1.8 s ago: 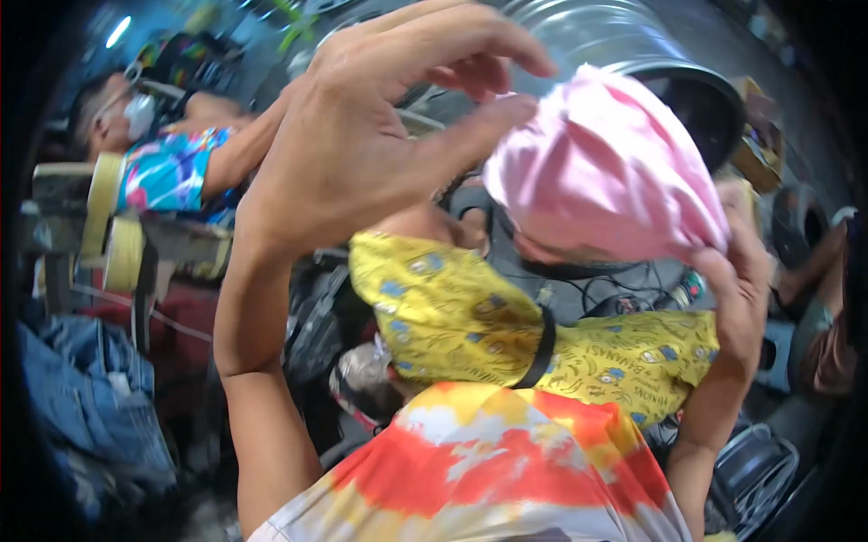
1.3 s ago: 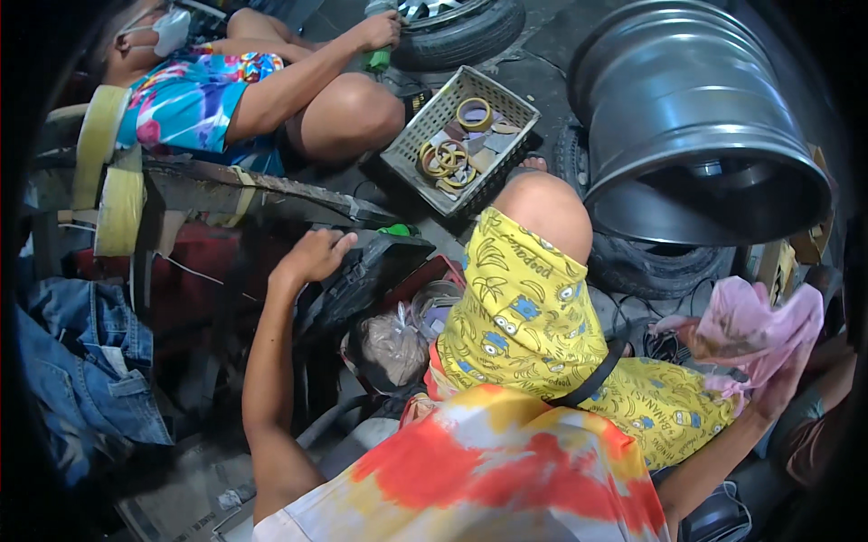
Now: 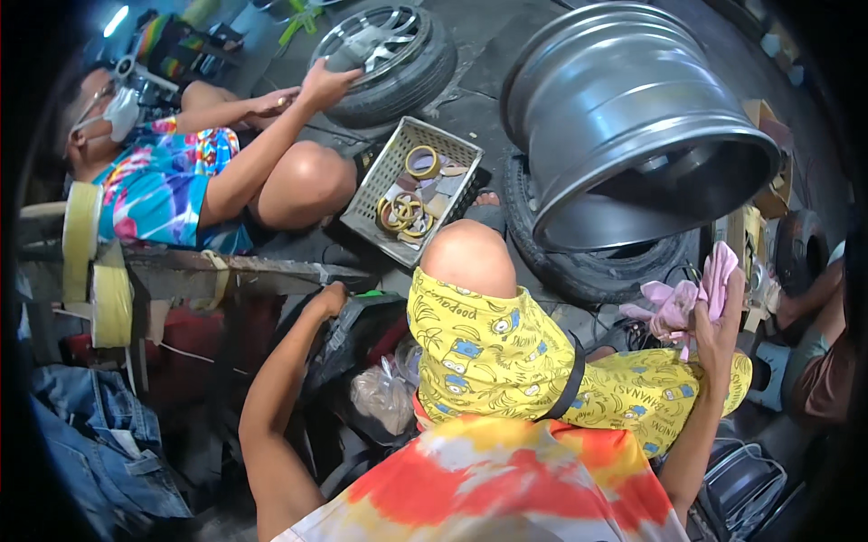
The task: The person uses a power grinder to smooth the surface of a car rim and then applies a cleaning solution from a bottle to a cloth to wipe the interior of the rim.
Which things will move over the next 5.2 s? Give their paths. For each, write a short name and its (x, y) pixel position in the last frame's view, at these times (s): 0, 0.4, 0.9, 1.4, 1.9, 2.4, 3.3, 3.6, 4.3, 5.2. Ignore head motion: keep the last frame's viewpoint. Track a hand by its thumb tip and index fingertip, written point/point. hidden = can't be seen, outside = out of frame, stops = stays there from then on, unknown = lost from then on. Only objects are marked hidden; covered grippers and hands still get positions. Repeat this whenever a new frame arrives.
pink cloth: (682, 302) (688, 295) (699, 302) (765, 324) (676, 292) (691, 303) (667, 281) (697, 306) (687, 322) (636, 319)
green plastic soda bottle: (369, 293) (366, 258) (464, 190) (606, 303) (595, 261) (659, 262) (639, 179) (629, 205) (622, 245) (572, 256)
left hand: (355, 292)/(342, 291) (350, 256)/(341, 244) (430, 187)/(433, 155) (615, 315)/(623, 290) (606, 274)/(609, 256) (691, 292)/(679, 276) (689, 211)/(667, 211) (665, 225)/(652, 216) (653, 265)/(627, 253) (617, 268)/(602, 252)
right hand: (706, 302)/(722, 262) (705, 309)/(717, 279) (727, 310)/(733, 302) (815, 321)/(808, 285) (674, 293)/(694, 256) (694, 285)/(684, 270) (677, 291)/(671, 291) (758, 312)/(746, 287) (698, 321)/(725, 257) (643, 288)/(645, 265)

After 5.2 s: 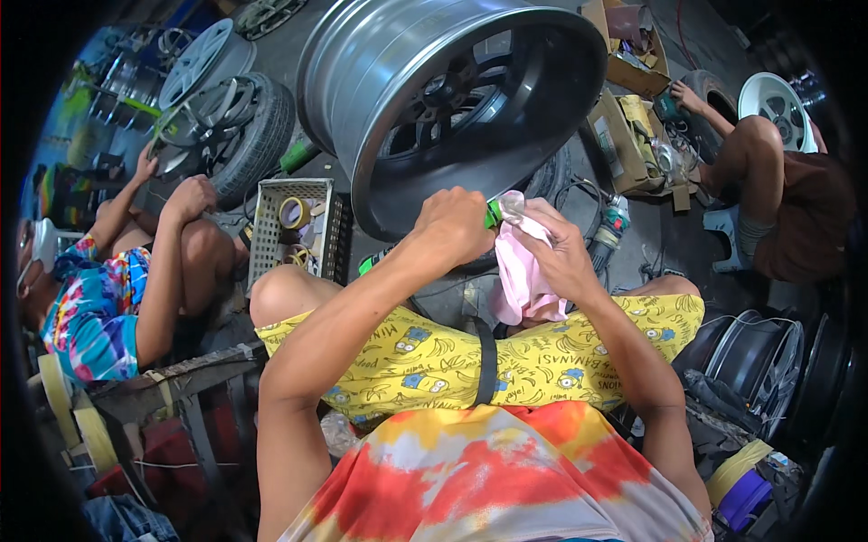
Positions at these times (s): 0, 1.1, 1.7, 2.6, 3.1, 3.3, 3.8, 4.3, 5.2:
pink cloth: (522, 268) (506, 189) (422, 169) (540, 205) (547, 232) (541, 239) (513, 242) (537, 242) (550, 217)
green plastic soda bottle: (441, 237) (449, 247) (457, 263) (477, 259) (465, 230) (464, 234) (466, 229) (490, 236) (483, 210)
left hand: (485, 227)/(464, 219) (482, 261)/(442, 252) (478, 273)/(448, 253) (503, 273)/(468, 254) (510, 238)/(473, 238) (497, 237)/(475, 227) (494, 234)/(480, 211) (509, 255)/(500, 221) (516, 225)/(504, 201)
right hand: (514, 233)/(505, 209) (484, 155)/(469, 124) (431, 125)/(430, 103) (522, 153)/(510, 150) (542, 180)/(529, 178) (544, 178)/(529, 178) (504, 232)/(503, 203) (526, 224)/(533, 199) (567, 189)/(544, 168)

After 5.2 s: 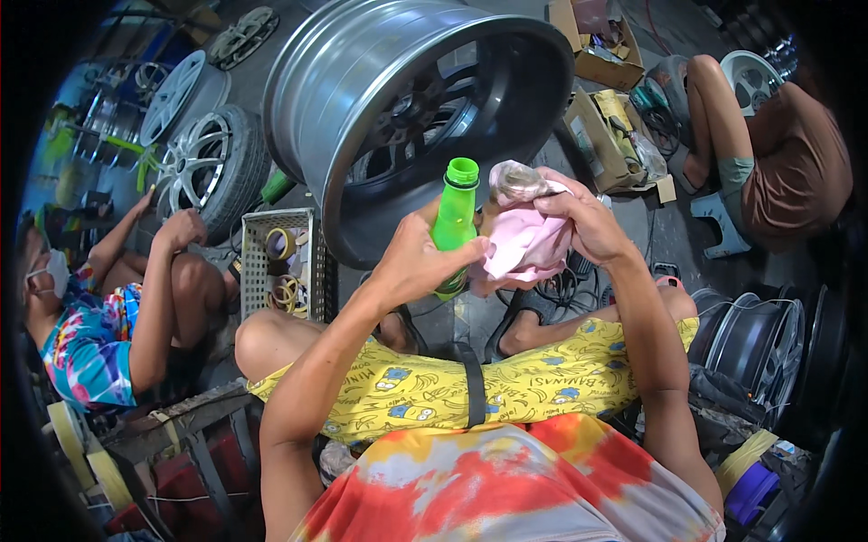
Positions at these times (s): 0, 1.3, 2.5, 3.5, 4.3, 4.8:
pink cloth: (523, 230) (508, 254) (489, 213) (625, 167) (605, 192) (615, 179)
green plastic soda bottle: (454, 230) (455, 228) (373, 199) (472, 286) (490, 305) (488, 312)
left hand: (488, 243)/(475, 219) (481, 246)/(487, 201) (415, 198)/(411, 191) (490, 305)/(477, 279) (493, 319)/(497, 291) (475, 326)/(478, 288)
right hand: (539, 200)/(513, 180) (519, 236)/(505, 228) (562, 179)/(550, 184) (721, 133)/(714, 85) (612, 137)/(632, 71) (624, 137)/(624, 90)

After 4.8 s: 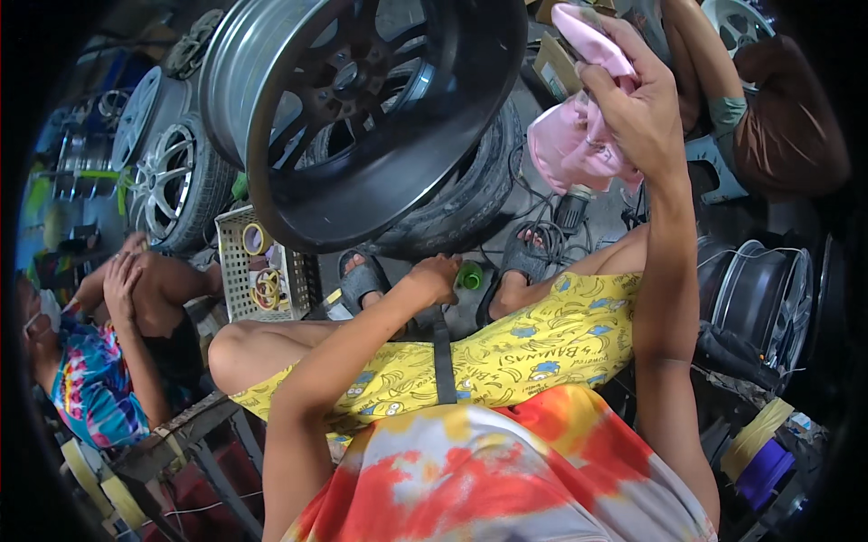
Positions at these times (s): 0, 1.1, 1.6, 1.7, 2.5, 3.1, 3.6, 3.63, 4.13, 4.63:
pink cloth: (583, 122) (730, 150) (567, 138) (542, 138) (430, 134) (424, 107) (490, 72) (492, 80) (442, 95) (456, 90)
left hand: (457, 298)/(457, 256) (265, 345)/(267, 338) (80, 434)/(65, 423) (70, 338)/(51, 303) (417, 90)/(412, 109) (412, 31)/(421, 32) (469, 75)/(467, 71) (472, 69)/(466, 66) (425, 8)/(443, 26) (422, 7)/(398, 32)
right hand: (587, 71)/(580, 18) (610, 57)/(533, 98) (562, 92)/(592, 23) (536, 90)/(552, 53) (505, 84)/(482, 61) (477, 55)/(475, 23) outside outside outside (485, 38)/(483, 33)

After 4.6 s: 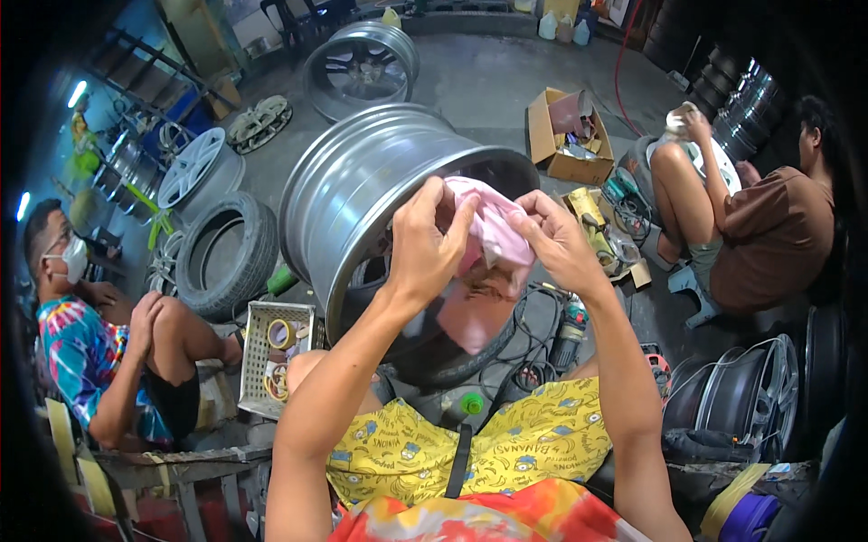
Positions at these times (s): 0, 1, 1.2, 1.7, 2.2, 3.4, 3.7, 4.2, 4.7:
pink cloth: (486, 257) (579, 257) (558, 273) (520, 294) (504, 321) (490, 319) (481, 317) (461, 332) (501, 312)
green plastic soda bottle: (471, 404) (472, 409) (476, 401) (453, 348) (424, 332) (444, 343) (441, 336) (413, 336) (409, 323)
left hand: (472, 195)/(454, 210) (469, 421)/(479, 392) (481, 409)/(481, 387) (472, 361)/(457, 332) (451, 331)/(427, 314) (463, 330)/(465, 293) (463, 326)/(462, 297) (436, 332)/(436, 296) (433, 308)/(419, 285)
right hand: (508, 221)/(506, 214) (584, 211)/(602, 156) (571, 224)/(567, 185) (533, 239)/(520, 227) (512, 268)/(497, 256) (488, 294)/(481, 298) (488, 286)/(485, 273) (483, 315)/(475, 311) (542, 289)/(521, 277)

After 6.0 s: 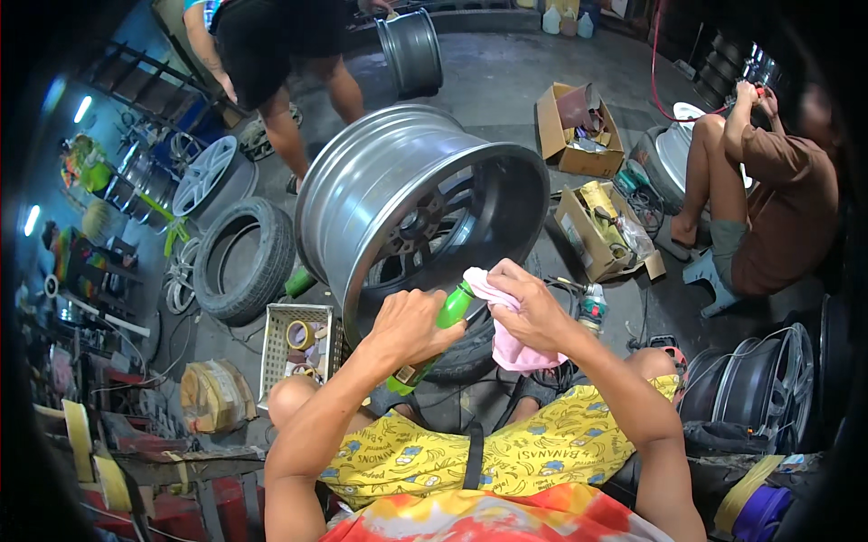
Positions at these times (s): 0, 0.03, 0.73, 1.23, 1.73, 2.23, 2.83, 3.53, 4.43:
pink cloth: (514, 325) (515, 325) (517, 345) (509, 354) (502, 227) (431, 280) (430, 284) (454, 253) (495, 241)
green plastic soda bottle: (431, 339) (432, 339) (435, 362) (439, 347) (445, 361) (438, 371) (438, 370) (440, 369) (433, 378)
left hand: (461, 319)/(435, 309) (462, 319)/(435, 309) (472, 338)/(437, 332) (458, 346)/(438, 330) (453, 375)/(435, 352) (445, 384)/(430, 362) (440, 384)/(424, 361) (443, 384)/(429, 359) (433, 391)/(428, 362)
right hand: (495, 302)/(485, 279) (495, 301)/(485, 279) (496, 312)/(483, 304) (494, 314)/(472, 304) (440, 239)/(426, 225) (434, 244)/(420, 232) (423, 256)/(419, 242) (428, 236)/(422, 229) (462, 256)/(442, 238)

